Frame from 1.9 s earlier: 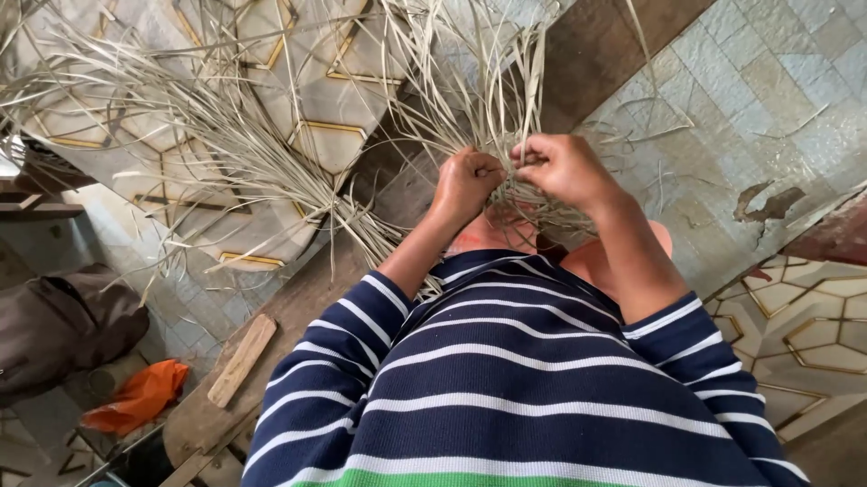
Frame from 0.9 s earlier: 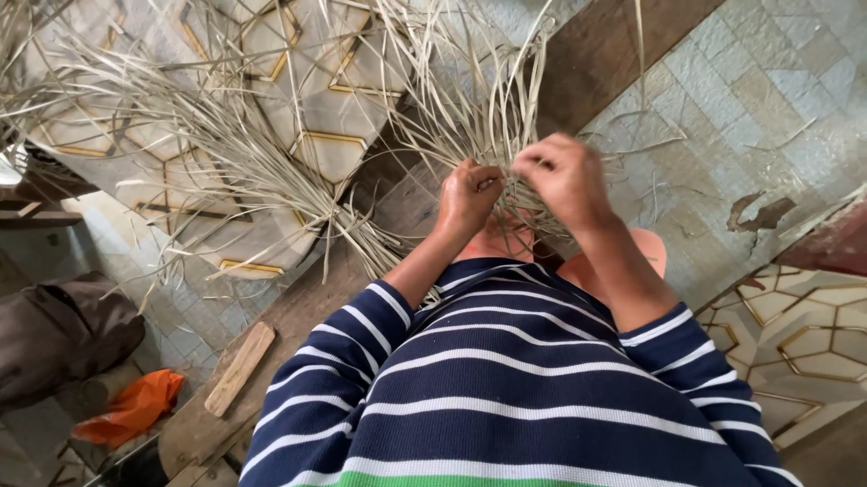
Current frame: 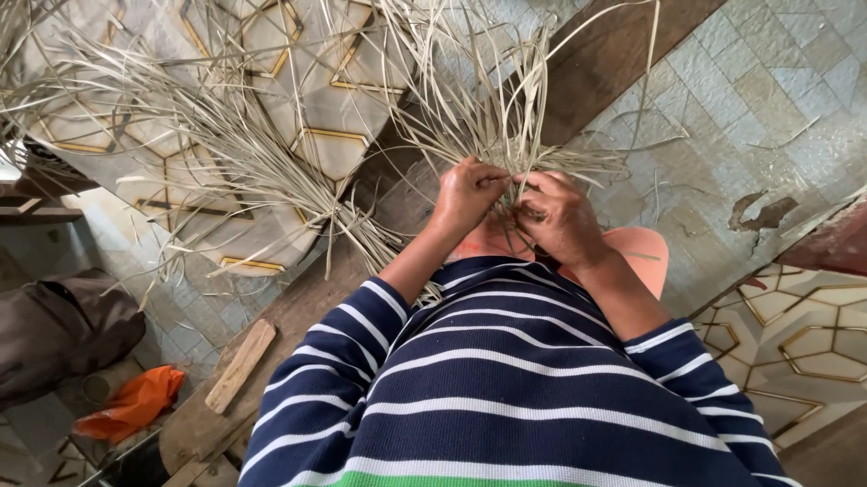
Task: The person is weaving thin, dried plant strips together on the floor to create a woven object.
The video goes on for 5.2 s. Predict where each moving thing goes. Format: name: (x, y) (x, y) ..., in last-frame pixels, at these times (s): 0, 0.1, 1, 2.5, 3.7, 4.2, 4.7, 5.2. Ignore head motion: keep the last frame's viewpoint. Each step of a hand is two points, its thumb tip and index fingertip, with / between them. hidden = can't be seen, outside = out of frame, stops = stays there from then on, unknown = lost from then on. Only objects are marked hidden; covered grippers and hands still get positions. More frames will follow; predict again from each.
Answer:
left hand: (507, 187)/(508, 175) (505, 186)/(506, 176) (506, 184)/(508, 174) (511, 190)/(507, 186) (518, 191)/(514, 182) (516, 192)/(514, 188) (530, 194)/(519, 191) (498, 200)/(502, 183)
right hand: (510, 207)/(514, 205) (509, 207)/(513, 204) (505, 196)/(511, 191) (516, 205)/(515, 193) (531, 174)/(529, 166) (521, 176)/(525, 166) (532, 220)/(531, 213) (535, 164)/(537, 170)

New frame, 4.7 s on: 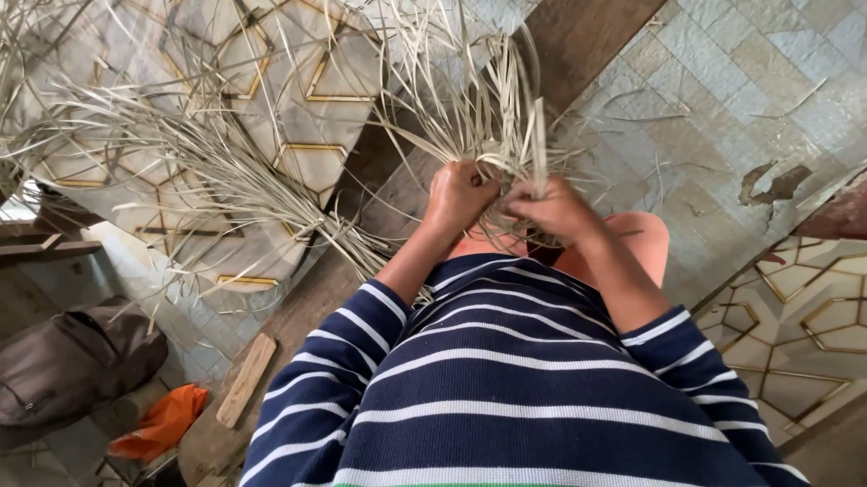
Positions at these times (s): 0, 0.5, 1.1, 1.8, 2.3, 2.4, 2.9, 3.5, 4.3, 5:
left hand: (506, 189)/(496, 187) (472, 198)/(475, 181) (475, 189)/(471, 182) (476, 180)/(473, 182) (485, 182)/(477, 181) (486, 193)/(479, 194) (498, 182)/(489, 179) (498, 188)/(479, 187) (491, 188)/(486, 182) (488, 186)/(466, 185)
right hand: (509, 216)/(507, 209) (505, 159)/(508, 165) (481, 181)/(495, 160) (494, 183)/(503, 160) (488, 185)/(502, 160) (489, 179)/(505, 157) (495, 177)/(506, 152) (506, 194)/(505, 200) (500, 199)/(501, 199) (493, 175)/(507, 164)

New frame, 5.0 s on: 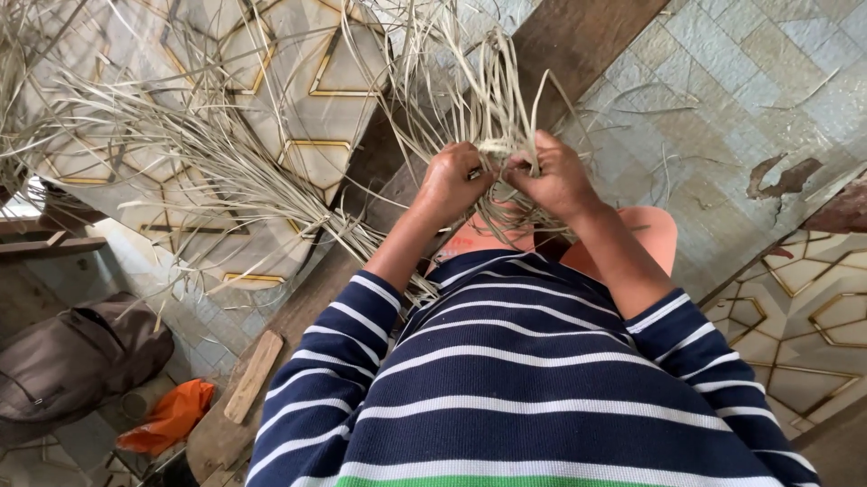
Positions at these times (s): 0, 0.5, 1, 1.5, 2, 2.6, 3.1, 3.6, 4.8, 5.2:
right hand: (501, 171)/(516, 159) (500, 166)/(513, 161) (496, 196)/(516, 188) (494, 190)/(499, 199) (508, 165)/(508, 162) (512, 167)/(508, 158) (497, 160)/(510, 147) (492, 206)/(502, 207) (516, 176)/(515, 172) (492, 194)/(497, 197)

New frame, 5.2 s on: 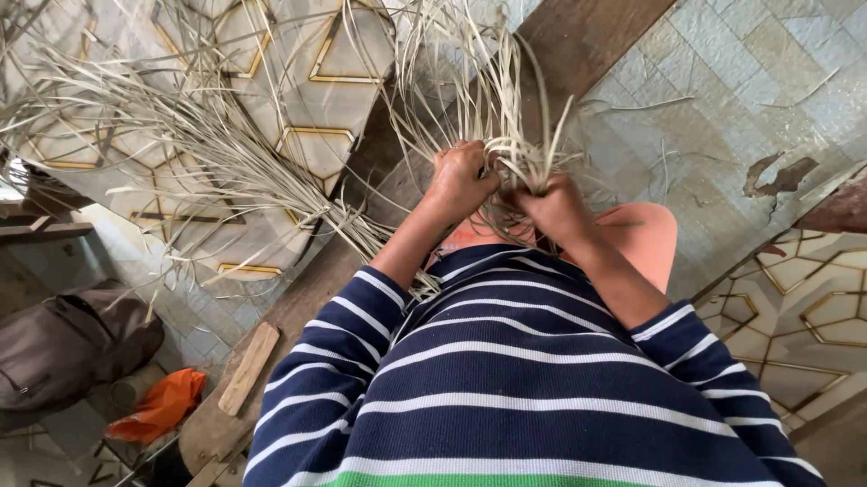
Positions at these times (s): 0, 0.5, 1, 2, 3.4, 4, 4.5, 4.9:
woven piece of dried plant strips with long loose ends: (504, 157) (499, 157) (504, 157) (504, 159) (493, 164) (483, 148) (490, 145) (490, 162)
left hand: (494, 180)/(482, 179) (493, 182)/(481, 179) (498, 179)/(487, 176) (502, 182)/(495, 179) (488, 171)/(491, 174) (488, 144)/(483, 135) (486, 155)/(488, 147) (497, 164)/(494, 152)
right hand: (498, 191)/(503, 194) (503, 161)/(507, 164) (522, 176)/(530, 181) (519, 160)/(519, 164) (629, 256)/(628, 244) (492, 241)/(504, 193) (759, 199)/(772, 203) (528, 224)/(539, 188)

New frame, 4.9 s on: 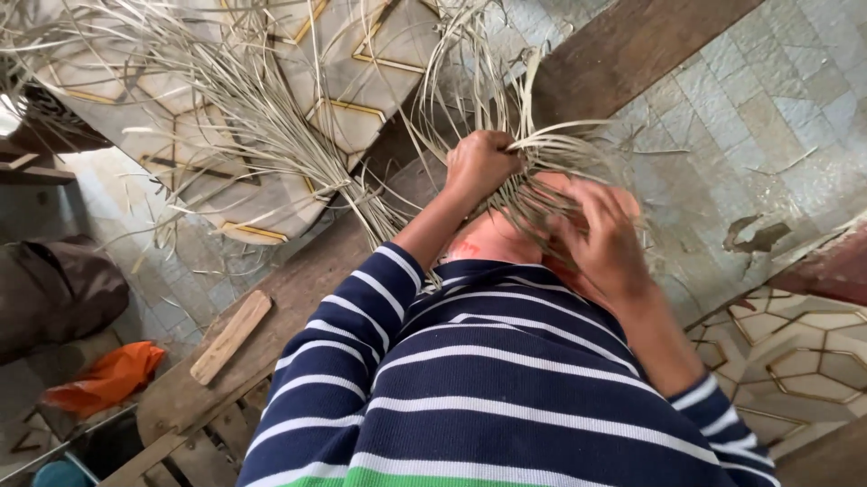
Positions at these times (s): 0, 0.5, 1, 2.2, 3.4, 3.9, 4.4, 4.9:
left hand: (522, 162)/(521, 151) (481, 37)/(478, 39) (453, 156)/(450, 148) (517, 178)/(520, 168) (512, 167)/(500, 168) (500, 171)/(496, 170) (488, 159)/(491, 165) (500, 174)/(505, 164)
right hand: (549, 218)/(564, 185) (521, 211)/(528, 198) (551, 192)/(558, 163) (553, 145)/(539, 145) (520, 171)/(517, 148) (520, 166)/(515, 133) (525, 173)/(520, 142) (522, 171)/(523, 142)

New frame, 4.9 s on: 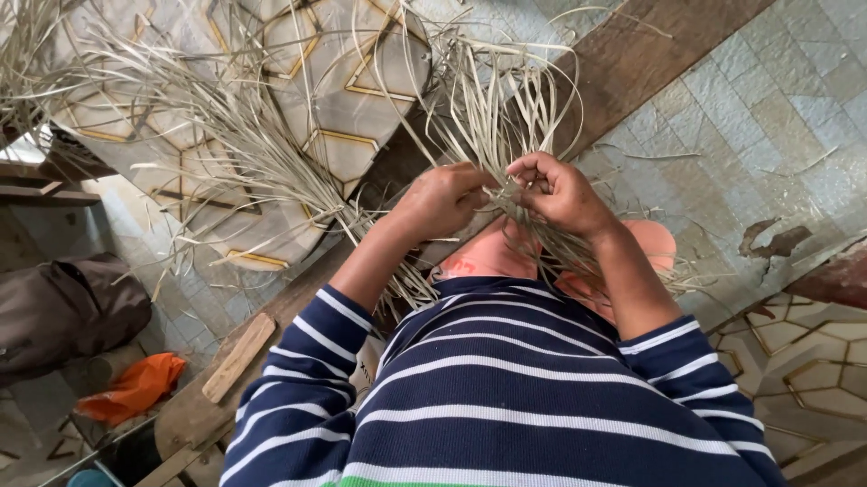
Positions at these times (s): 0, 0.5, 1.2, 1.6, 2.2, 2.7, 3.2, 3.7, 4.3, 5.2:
woven piece of dried plant strips with long loose ends: (504, 189) (507, 190) (507, 187) (500, 182) (504, 190) (513, 198) (512, 192) (510, 196) (511, 196) (533, 175)
left hand: (488, 200)/(494, 190) (267, 69)/(272, 54) (386, 146)/(408, 120) (267, 68)/(291, 23) (491, 191)/(493, 187) (496, 199)/(499, 199) (492, 185)/(499, 188) (489, 191)/(498, 191) (486, 187)/(493, 191) (513, 192)/(500, 193)
right hand: (511, 196)/(511, 167) (506, 193)/(509, 184) (505, 185)/(509, 182) (504, 187)/(502, 169) (522, 186)/(512, 159) (519, 197)/(513, 185) (520, 196)/(514, 188) (522, 196)/(516, 188) (522, 197)/(517, 195) (567, 191)/(563, 184)

